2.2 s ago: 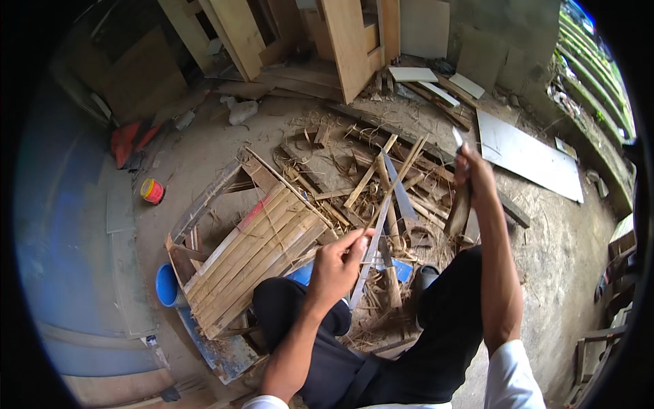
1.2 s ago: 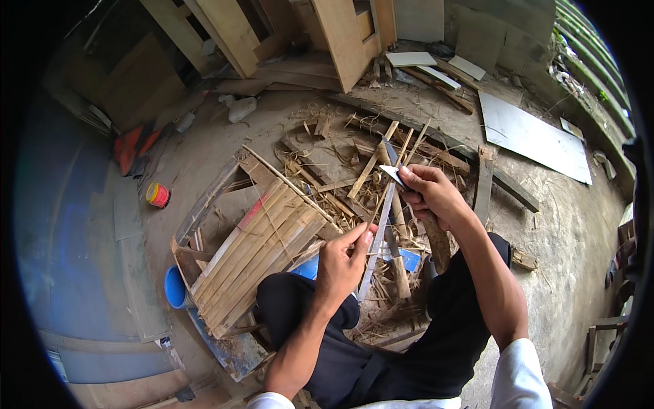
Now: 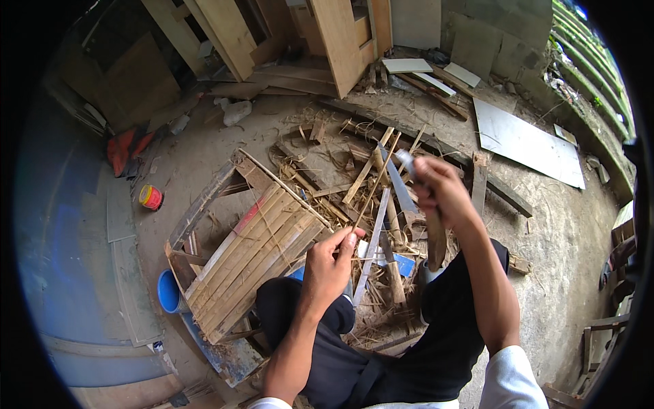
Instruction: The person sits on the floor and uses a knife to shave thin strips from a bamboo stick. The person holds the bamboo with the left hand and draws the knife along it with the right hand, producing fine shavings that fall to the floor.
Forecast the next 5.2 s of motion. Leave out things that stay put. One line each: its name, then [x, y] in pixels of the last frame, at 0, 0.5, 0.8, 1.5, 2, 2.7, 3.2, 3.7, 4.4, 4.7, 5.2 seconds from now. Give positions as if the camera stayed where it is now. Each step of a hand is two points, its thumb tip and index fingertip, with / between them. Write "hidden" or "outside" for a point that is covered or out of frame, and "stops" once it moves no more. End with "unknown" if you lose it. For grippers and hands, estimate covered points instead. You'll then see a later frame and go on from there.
curved knife with wooden handle: [430, 208] [421, 213] [468, 164] [397, 237] [408, 244] [435, 190] [419, 209] [408, 226] [434, 204] [426, 201] [403, 232]
thin bamboo stick: [376, 184] [376, 186] [390, 191] [366, 174] [374, 182] [395, 201] [359, 180] [367, 185] [357, 181] [361, 180] [375, 184]
left hand: [355, 237]/[360, 234] [356, 237]/[359, 237] [355, 248]/[363, 246] [346, 230]/[361, 236] [355, 237]/[363, 248] [374, 254]/[377, 263] [344, 229]/[360, 239] [357, 233]/[364, 245] [349, 221]/[355, 230] [352, 222]/[357, 229] [356, 222]/[352, 218]
right hand: [422, 166]/[420, 180] [398, 174]/[399, 190] [478, 131]/[468, 138] [366, 205]/[364, 220] [373, 211]/[378, 231] [434, 148]/[425, 152] [407, 164]/[401, 180] [379, 180]/[382, 200] [418, 160]/[415, 173] [408, 168]/[413, 181] [387, 198]/[387, 213]

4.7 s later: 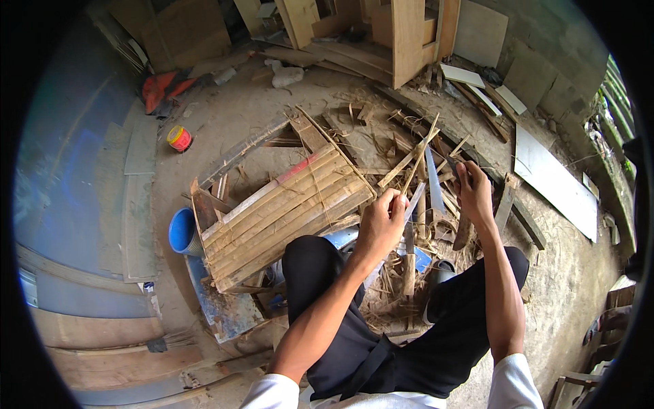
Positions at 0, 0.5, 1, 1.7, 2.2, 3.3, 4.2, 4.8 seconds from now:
curved knife with wooden handle: [466, 199] [445, 219] [444, 222] [450, 214] [450, 227] [473, 209] [471, 223] [492, 211]
thin bamboo stick: [419, 161] [432, 167] [436, 173] [438, 167] [435, 167] [455, 172] [366, 156] [455, 261]
left hand: [402, 197]/[403, 206] [406, 198]/[403, 194] [418, 208]/[419, 203] [414, 203]/[413, 202] [412, 206]/[411, 205] [419, 218]/[417, 214] [406, 191]/[406, 189] [464, 222]/[466, 215]
right hand: [458, 165]/[458, 178] [438, 184]/[434, 198] [436, 183]/[428, 191] [442, 175]/[434, 187] [429, 185]/[426, 200] [462, 162]/[454, 179] [448, 207]/[451, 210] [473, 178]/[480, 169]

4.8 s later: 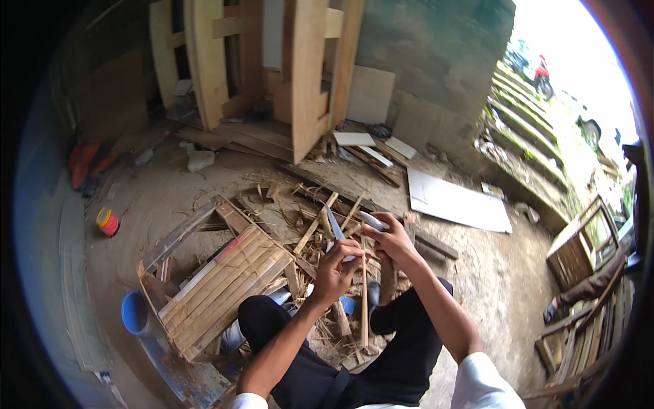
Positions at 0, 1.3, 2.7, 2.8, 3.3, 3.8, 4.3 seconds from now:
curved knife with wooden handle: [385, 245] [338, 224] [351, 218] [352, 218] [401, 194] [330, 232] [351, 201]
thin bamboo stick: [365, 286] [326, 202] [320, 195] [321, 195] [298, 183] [293, 171] [321, 191]
left hand: [363, 258]/[362, 253] [335, 235]/[331, 233] [318, 236]/[323, 237] [320, 237]/[325, 237] [299, 233]/[308, 234] [294, 228]/[295, 231] [328, 241]/[331, 240]
right hand: [363, 227]/[369, 219] [340, 222]/[332, 225] [348, 219]/[350, 221] [351, 215]/[353, 218] [404, 186]/[393, 198] [327, 235]/[335, 231] [355, 195]/[360, 199]

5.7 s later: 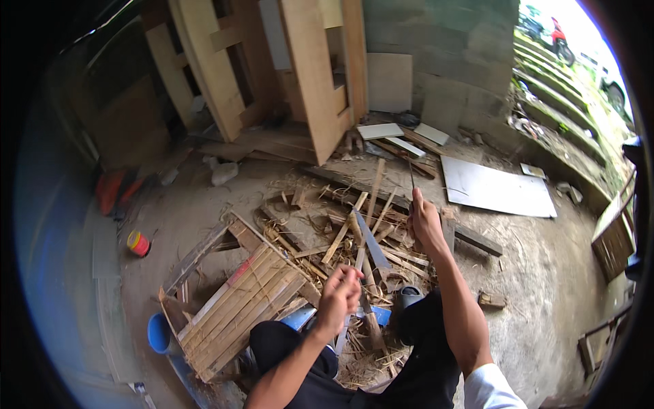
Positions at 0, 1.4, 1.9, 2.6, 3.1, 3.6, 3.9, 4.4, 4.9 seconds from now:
curved knife with wooden handle: [416, 199] [342, 250] [408, 202] [384, 213] [346, 255] [348, 250] [348, 246] [360, 216] [394, 217]
thin bamboo stick: [369, 217] [303, 199] [364, 215] [360, 220] [316, 216] [317, 212] [318, 211] [336, 225] [342, 226]
left hand: [353, 271]/[360, 277] [308, 248]/[317, 256] [350, 271]/[356, 279] [351, 265]/[357, 270] [317, 258]/[325, 259] [317, 257]/[323, 258] [320, 257]/[323, 252] [337, 264]/[343, 255] [336, 266]/[348, 266]
right hand: [416, 191]/[411, 218] [334, 251]/[354, 251] [406, 189]/[397, 211] [362, 223]/[362, 227] [340, 256]/[357, 260] [342, 250]/[359, 254] [343, 247]/[360, 250] [357, 218]/[370, 229] [386, 207]/[385, 225]

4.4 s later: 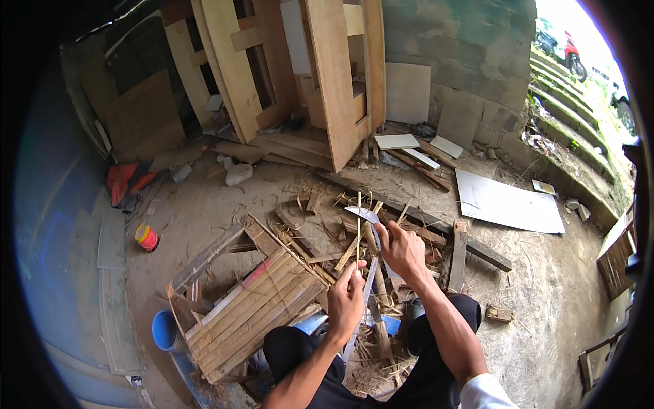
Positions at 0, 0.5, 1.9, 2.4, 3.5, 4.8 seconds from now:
curved knife with wooden handle: [381, 226] [415, 228] [381, 250] [418, 203] [383, 252] [411, 233]
thin bamboo stick: [359, 233] [365, 235] [350, 225] [394, 234] [353, 223] [365, 229]
left hand: [357, 272]/[363, 263] [357, 274]/[368, 275] [346, 267]/[353, 268] [373, 281]/[375, 273] [344, 269]/[338, 263] [356, 272]/[358, 267]
right hand: [379, 227]/[390, 239] [408, 218]/[405, 236] [381, 249]/[389, 258] [415, 205]/[419, 224] [372, 252]/[386, 265] [407, 233]/[405, 256]

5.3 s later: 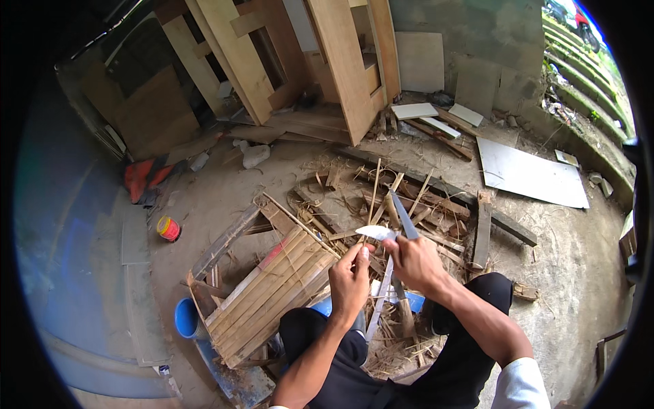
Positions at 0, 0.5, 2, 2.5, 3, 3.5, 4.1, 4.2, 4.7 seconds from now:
curved knife with wooden handle: [399, 240] [449, 202] [411, 275] [416, 262] [422, 263] [460, 216] [425, 256] [425, 255] [434, 251]
thin bamboo stick: [372, 202] [375, 200] [394, 208] [390, 203] [383, 203] [412, 214] [395, 210] stops
left hand: [367, 251]/[373, 251] [369, 248]/[382, 250] [374, 254]/[381, 261] [375, 249]/[379, 259] [371, 250]/[373, 252] [382, 263]/[383, 262] [377, 253]/[376, 250] [378, 252]/[376, 249] [373, 258]/[376, 261]
right hand: [389, 228]/[401, 248] [441, 182]/[438, 182] [392, 244]/[374, 247] [399, 225]/[389, 229] [407, 227]/[394, 227] [460, 175]/[451, 182] [402, 223]/[390, 224] [403, 221]/[392, 222] [425, 216]/[414, 214]

